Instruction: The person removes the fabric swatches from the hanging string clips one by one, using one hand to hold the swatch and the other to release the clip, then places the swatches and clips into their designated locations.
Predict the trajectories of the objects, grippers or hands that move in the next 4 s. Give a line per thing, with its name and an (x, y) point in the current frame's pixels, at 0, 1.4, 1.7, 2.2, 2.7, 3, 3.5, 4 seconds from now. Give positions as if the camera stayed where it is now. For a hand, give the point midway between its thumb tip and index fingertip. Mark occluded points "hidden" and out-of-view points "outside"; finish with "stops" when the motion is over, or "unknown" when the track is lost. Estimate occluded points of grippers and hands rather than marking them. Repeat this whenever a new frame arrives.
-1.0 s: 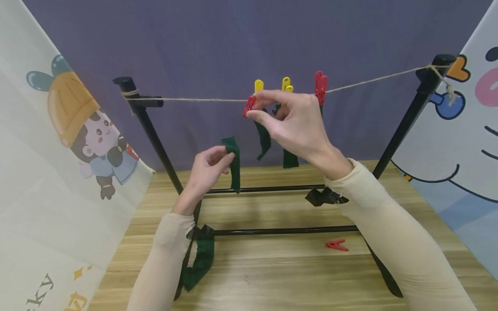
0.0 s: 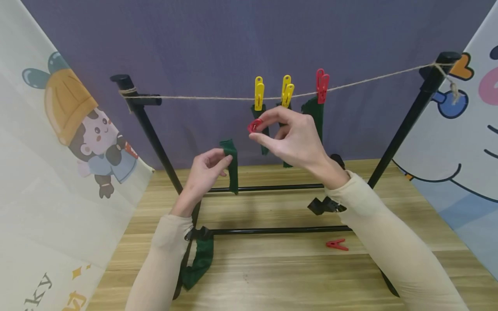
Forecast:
dark green fabric strip: (233, 164) (230, 172) (229, 173) (230, 175) (229, 177) (228, 179) (228, 181) (228, 186)
red clothespin: (254, 127) (259, 145) (260, 148) (263, 151) (265, 156) (267, 160) (270, 163) (273, 167)
left hand: (234, 156) (231, 163) (230, 165) (231, 167) (230, 170) (229, 172) (229, 176) (229, 179)
right hand: (257, 131) (266, 150) (268, 152) (272, 156) (275, 159) (277, 163) (281, 165) (284, 169)

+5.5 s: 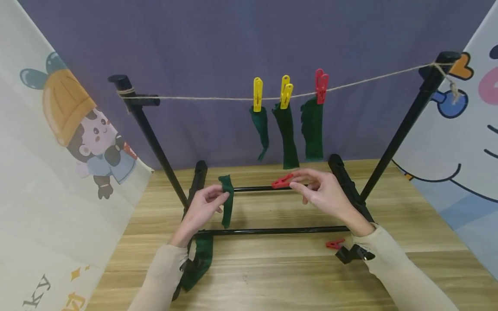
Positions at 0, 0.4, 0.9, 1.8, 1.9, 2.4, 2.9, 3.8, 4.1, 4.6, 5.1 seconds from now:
dark green fabric strip: (229, 200) (227, 205) (226, 209) (221, 217) (220, 219) (220, 227) (222, 235) (219, 254) (217, 257) (216, 257) (216, 263)
red clothespin: (282, 182) (284, 185) (288, 189) (292, 198) (293, 199) (296, 204) (300, 208) (302, 211) (305, 214) (317, 218) (321, 230)
left hand: (230, 193) (229, 197) (227, 203) (221, 211) (221, 212) (220, 222) (223, 231) (222, 245) (221, 249) (222, 244) (230, 252)
right hand: (293, 181) (295, 185) (298, 189) (302, 197) (304, 199) (306, 204) (311, 208) (312, 211) (316, 213) (328, 217) (330, 231)

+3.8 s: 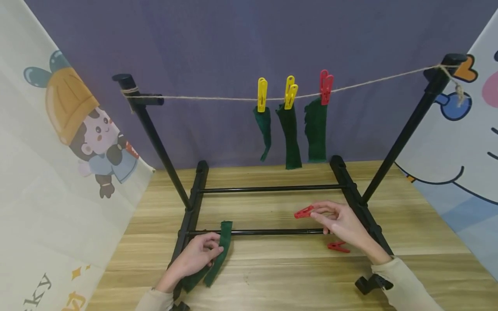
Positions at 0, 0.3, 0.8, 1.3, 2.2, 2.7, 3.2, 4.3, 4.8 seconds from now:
dark green fabric strip: (221, 254) (219, 257) (218, 258) (218, 263) (213, 269) stops
red clothespin: (304, 213) (307, 215) (319, 219) (323, 231) (326, 246) (329, 248) (330, 251) stops
left hand: (224, 245) (223, 249) (223, 245) (231, 253) (222, 256) (222, 254) (223, 251) (226, 236) (227, 230)
right hand: (315, 212) (318, 214) (330, 218) (332, 232) (337, 252) (340, 255) (342, 258) (336, 222) (335, 214)

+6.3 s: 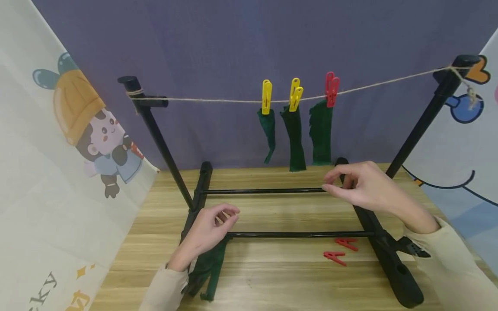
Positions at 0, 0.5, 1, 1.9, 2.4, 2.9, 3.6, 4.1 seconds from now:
left hand: (240, 217) (243, 212) (247, 204) (248, 193) (252, 188) (252, 173) (258, 163) (267, 147)
right hand: (327, 189) (324, 181) (314, 174) (304, 156) (300, 144) (297, 128) (296, 111) (287, 95)

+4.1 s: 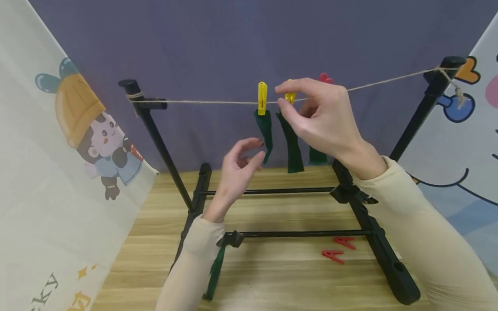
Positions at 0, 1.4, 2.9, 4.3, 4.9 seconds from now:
wide dark green fabric swatch: (266, 132) (272, 137) (266, 141) (263, 151) (262, 157)
left hand: (264, 147) (271, 131) (269, 133) (265, 141) (264, 148)
right hand: (282, 97) (266, 98) (263, 107) (273, 95) (277, 104)

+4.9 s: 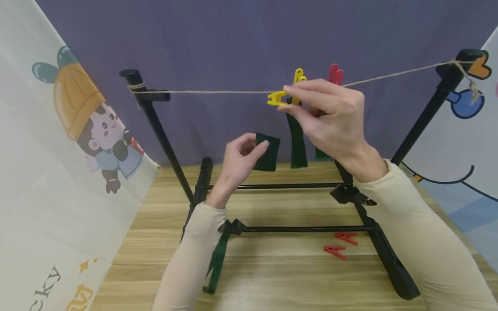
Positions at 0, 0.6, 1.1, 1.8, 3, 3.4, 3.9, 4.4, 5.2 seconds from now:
wide dark green fabric swatch: (267, 152) (265, 160) (264, 164) (264, 171) (264, 190) (266, 194) (265, 202) (264, 216) (253, 220)
yellow clothespin: (277, 98) (279, 111) (282, 120) (283, 131) (289, 151) (293, 159) (299, 166) (306, 173) (310, 190)
left hand: (269, 143) (266, 150) (266, 156) (265, 166) (268, 183) (269, 188) (266, 197) (268, 212) (258, 214)
right hand: (286, 98) (287, 112) (290, 120) (290, 131) (297, 153) (302, 160) (306, 168) (313, 176) (316, 195)

